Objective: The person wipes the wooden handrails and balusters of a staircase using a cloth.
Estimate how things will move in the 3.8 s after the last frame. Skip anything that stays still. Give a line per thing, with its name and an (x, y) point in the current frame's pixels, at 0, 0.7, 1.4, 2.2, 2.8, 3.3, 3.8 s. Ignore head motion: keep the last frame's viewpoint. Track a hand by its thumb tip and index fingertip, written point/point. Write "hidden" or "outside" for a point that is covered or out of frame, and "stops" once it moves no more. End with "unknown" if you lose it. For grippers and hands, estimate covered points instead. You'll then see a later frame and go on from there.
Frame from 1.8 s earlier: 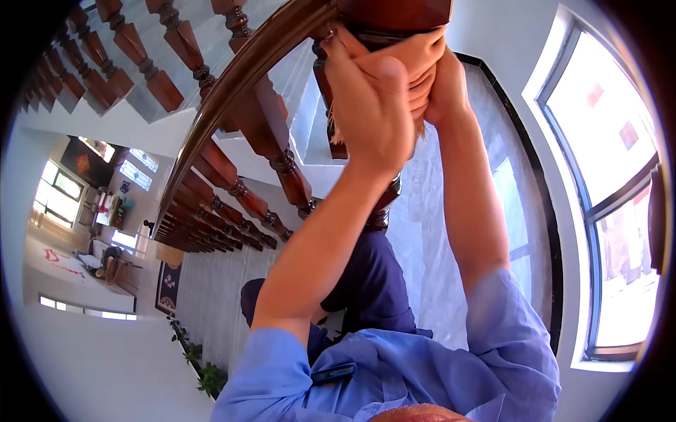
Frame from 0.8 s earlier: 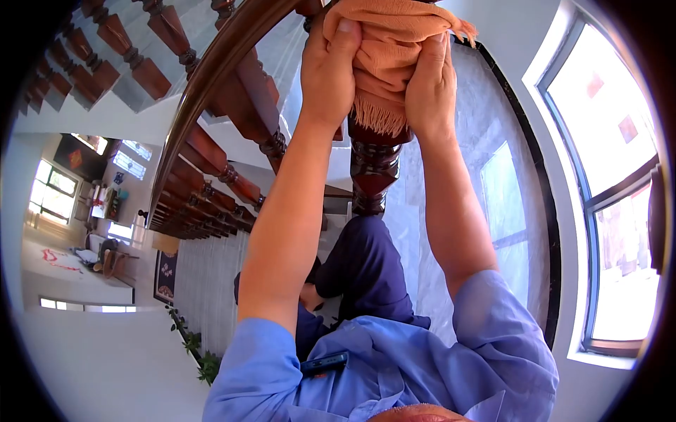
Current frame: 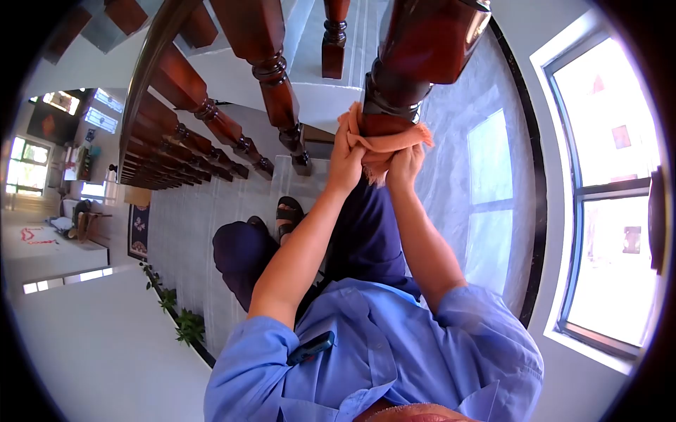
orange fringed cloth: (382, 146) (373, 147) (342, 157) outside (159, 100) (154, 74) outside
left hand: (364, 136)/(355, 105) (355, 135)/(356, 108) (304, 134)/(300, 128) unknown
right hand: (407, 130)/(401, 120) (390, 116)/(388, 106) (367, 160)/(364, 152) unknown

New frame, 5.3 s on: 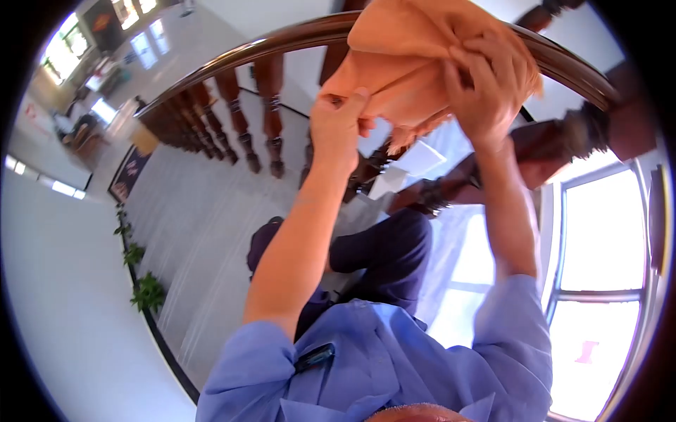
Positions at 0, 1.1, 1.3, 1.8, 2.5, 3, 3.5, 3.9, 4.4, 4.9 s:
orange fringed cloth: (417, 65) (478, 74) (438, 103) (392, 152) (388, 247) (366, 276) (304, 287) (182, 244) (171, 189) (176, 159)
left hand: (367, 85)/(359, 86) (460, 67)/(461, 54) (420, 89)/(429, 79) (377, 130)/(390, 136) (394, 237)/(391, 231) (356, 266)/(359, 259) (289, 277)/(298, 267) (153, 245)/(159, 229) (151, 186)/(155, 177) (163, 158)/(169, 153)
right hand: (452, 54)/(457, 47) (511, 76)/(488, 55) (462, 111)/(446, 89) (402, 155)/(401, 146) (404, 228)/(394, 222) (373, 279)/(370, 274) (328, 283)/(329, 276) (319, 246)/(315, 235) (225, 165)/(229, 165) (286, 190)/(290, 190)

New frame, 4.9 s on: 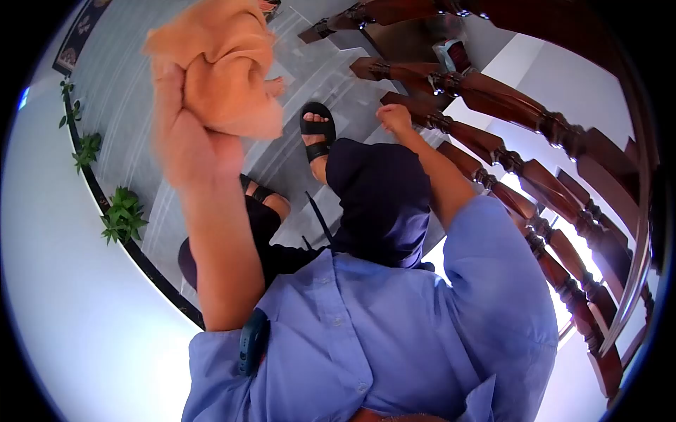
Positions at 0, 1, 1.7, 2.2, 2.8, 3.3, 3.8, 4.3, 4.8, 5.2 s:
orange fringed cloth: (222, 69) (213, 104) (217, 103) (239, 107) (324, 133) (428, 132) (457, 196) (575, 257) (580, 286) (544, 186)
left hand: (171, 70)/(190, 43) (165, 114)/(183, 83) (167, 121)/(184, 84) (191, 111)/(204, 80) (301, 104)/(323, 94) (402, 193)/(390, 165) (444, 208)/(429, 174) (579, 249)/(588, 241) (619, 297)/(622, 289) (550, 187)/(554, 165)
right hand: (376, 110)/(379, 108) (360, 104)/(367, 93) (365, 92)/(381, 84) (368, 81)/(372, 80) (396, 102)/(389, 93) (435, 128)/(429, 98) (504, 202)/(495, 199) (579, 275)/(583, 266) (621, 306)/(629, 288) (549, 190)/(554, 173)

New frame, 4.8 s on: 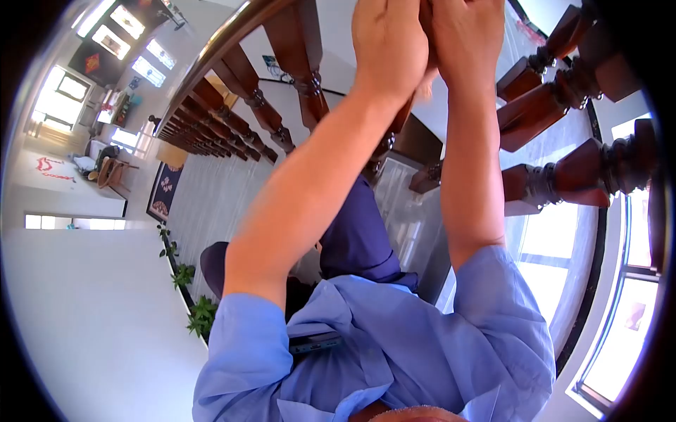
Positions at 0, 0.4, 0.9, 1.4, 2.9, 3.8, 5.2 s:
orange fringed cloth: (427, 79) (395, 107) (375, 149) (278, 72) (302, 55) (308, 86) (322, 125)
left hand: outside (374, 101)/(383, 85) (360, 139)/(357, 129) (258, 71)/(241, 63) (258, 42)/(260, 34) (285, 82)/(301, 69) (296, 113)/(315, 115)
right hand: outside (376, 102)/(409, 88) (382, 141)/(395, 134) (312, 46)/(316, 34) (328, 9)/(331, 2) (323, 78)/(319, 64) (336, 114)/(329, 110)

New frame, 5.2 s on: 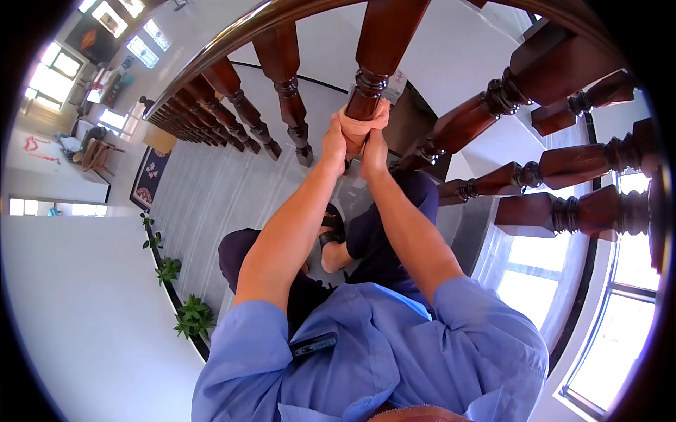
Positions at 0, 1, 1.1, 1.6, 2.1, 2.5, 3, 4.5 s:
orange fringed cloth: (359, 127) (345, 78) (357, 73) (376, 37) (377, 68) (358, 124) (360, 161) (425, 146)
left hand: (335, 110)/(351, 114) (380, 93)/(341, 62) (367, 80)/(349, 58) (341, 33)/(348, 30) (343, 74)/(353, 70) (344, 119)/(345, 116) (364, 143)/(362, 145) (422, 144)/(421, 135)
right hand: (378, 118)/(366, 112) (375, 45)/(344, 40) (379, 56)/(358, 45) (411, 44)/(399, 37) (395, 63)/(395, 60) (374, 118)/(362, 118) (372, 173)/(367, 163) (420, 144)/(415, 139)

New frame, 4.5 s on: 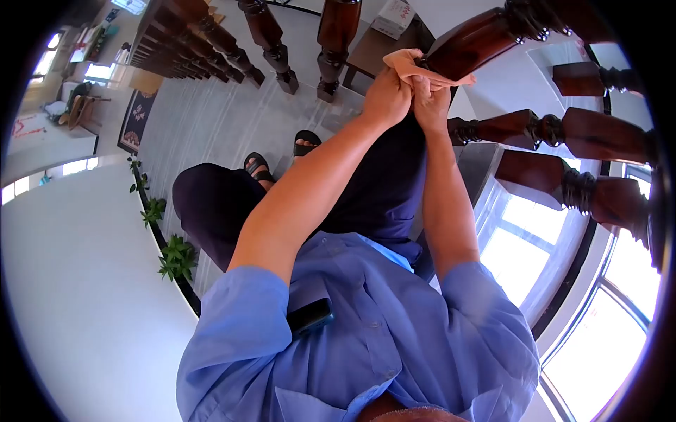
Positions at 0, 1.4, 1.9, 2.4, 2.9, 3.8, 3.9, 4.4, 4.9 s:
orange fringed cloth: (420, 70) outside (330, 50) (388, 98) (470, 12) (410, 62) (413, 67) (356, 35) outside
left hand: (416, 67)/(416, 58) (323, 1)/(329, 2) (309, 50)/(316, 50) (351, 57)/(358, 51) unknown
right hand: (414, 66)/(409, 62) outside (322, 51)/(333, 48) (401, 109)/(410, 101) (580, 22)/(567, 13) (428, 67)/(424, 68) (428, 73)/(425, 75) (397, 43)/(400, 22) outside

